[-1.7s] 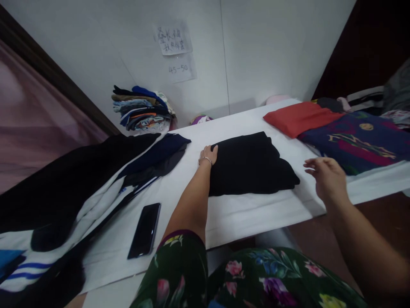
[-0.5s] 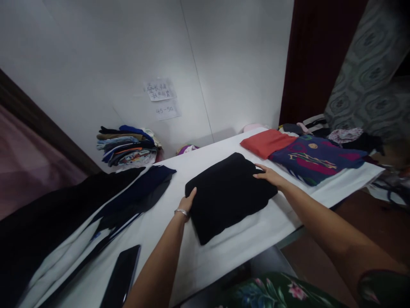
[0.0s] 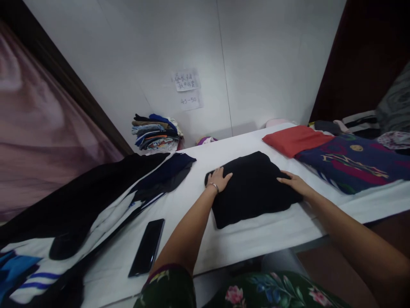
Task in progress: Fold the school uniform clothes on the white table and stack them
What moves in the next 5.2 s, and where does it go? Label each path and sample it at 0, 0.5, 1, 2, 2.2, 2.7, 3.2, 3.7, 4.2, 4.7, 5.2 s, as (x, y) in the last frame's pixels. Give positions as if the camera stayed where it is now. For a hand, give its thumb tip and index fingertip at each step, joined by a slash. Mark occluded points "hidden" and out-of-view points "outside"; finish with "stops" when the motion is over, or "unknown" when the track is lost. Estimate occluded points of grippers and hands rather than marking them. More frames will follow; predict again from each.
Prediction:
folded black garment: (251, 188) (249, 192) (246, 193) (251, 188) (250, 187) (242, 151) (246, 187) (248, 187) (247, 186) stops
left hand: (229, 172)/(221, 166) (230, 174)/(223, 170) (224, 173)/(218, 171) (211, 202)/(216, 185) (212, 201)/(217, 185) (204, 158)/(200, 153) unknown
right hand: (277, 178)/(276, 172) (242, 169)/(241, 159) (245, 168)/(246, 162) (288, 191)/(278, 173) (284, 191)/(275, 176) (281, 136)/(276, 136) (259, 154)/(261, 159) (253, 162)/(250, 163) (257, 169)/(253, 170) (261, 158)/(261, 163) (276, 213)/(268, 192)

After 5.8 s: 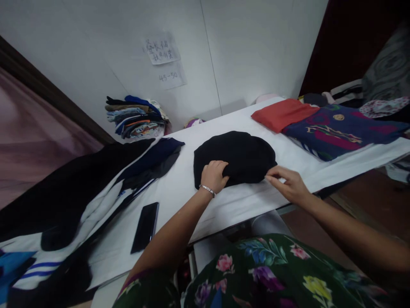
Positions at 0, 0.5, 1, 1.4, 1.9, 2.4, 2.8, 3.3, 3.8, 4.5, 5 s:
left hand: (227, 175)/(229, 164) (235, 182)/(234, 167) (231, 180)/(235, 167) (225, 175)/(234, 166) (221, 181)/(226, 166) (219, 179)/(228, 169) (233, 149)/(228, 139) (234, 152)/(226, 143) stops
right hand: (264, 179)/(262, 177) (252, 171)/(251, 175) (241, 171)/(244, 167) (260, 161)/(261, 161) (264, 163)/(271, 151) (243, 162)/(245, 152) (244, 163)/(244, 153) (235, 135)/(235, 127) (230, 134)/(235, 138) (212, 142)/(215, 145) (231, 138)/(234, 138)

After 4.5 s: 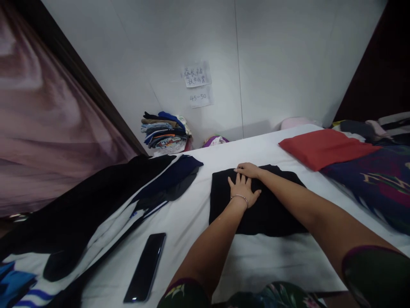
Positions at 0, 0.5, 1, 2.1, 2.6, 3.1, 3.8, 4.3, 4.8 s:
folded black garment: (258, 201) (259, 200) (258, 199) (257, 197) (255, 198) (254, 201) (260, 196) (272, 144) (283, 221)
left hand: (261, 189)/(250, 175) (261, 189)/(251, 176) (262, 188)/(251, 175) (220, 182)/(217, 186) (225, 187)/(220, 187) (221, 184)/(226, 191) (226, 186)/(230, 189) (231, 176)/(223, 157) (233, 231)/(247, 227)
right hand: (234, 169)/(237, 172) (257, 168)/(259, 166) (260, 179)/(258, 171) (310, 186)/(298, 188) (292, 196)/(283, 190) (294, 194)/(291, 191) (305, 195)/(292, 176) (302, 152)/(302, 142) unknown

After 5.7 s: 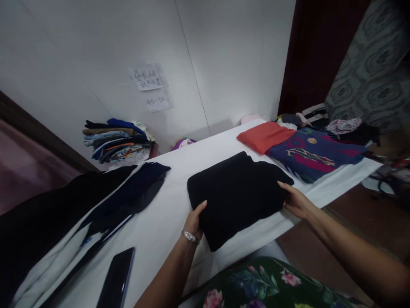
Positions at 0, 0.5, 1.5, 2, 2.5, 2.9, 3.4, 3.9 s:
folded black garment: (237, 197) (231, 194) (230, 167) (274, 99) (269, 130) stops
left hand: (207, 201)/(207, 197) (205, 201)/(206, 199) (208, 175)/(204, 169) (246, 110)/(244, 112) (235, 158)/(233, 159) (235, 169)/(233, 167) stops
right hand: (276, 184)/(273, 181) (271, 190)/(264, 188) (266, 161)/(266, 157) (303, 98)/(298, 97) (286, 130)/(292, 123) (260, 145)/(259, 132) (258, 141)/(257, 137) (254, 139)/(253, 142)

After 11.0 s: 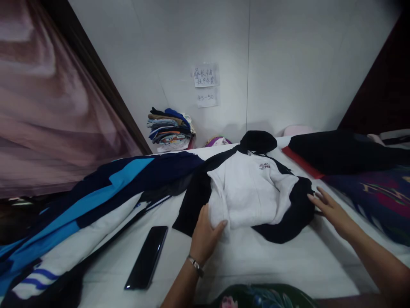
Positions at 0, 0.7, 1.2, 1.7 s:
white hoodie with black sleeves: (247, 190) (226, 185) (223, 188) (221, 193)
left hand: (222, 219)/(208, 202) (171, 171)/(167, 160) (222, 223)/(222, 212) (220, 243)/(220, 243)
right hand: (306, 195)/(311, 186) (308, 222)/(305, 198) (295, 220)/(290, 204) (363, 169)/(357, 154)

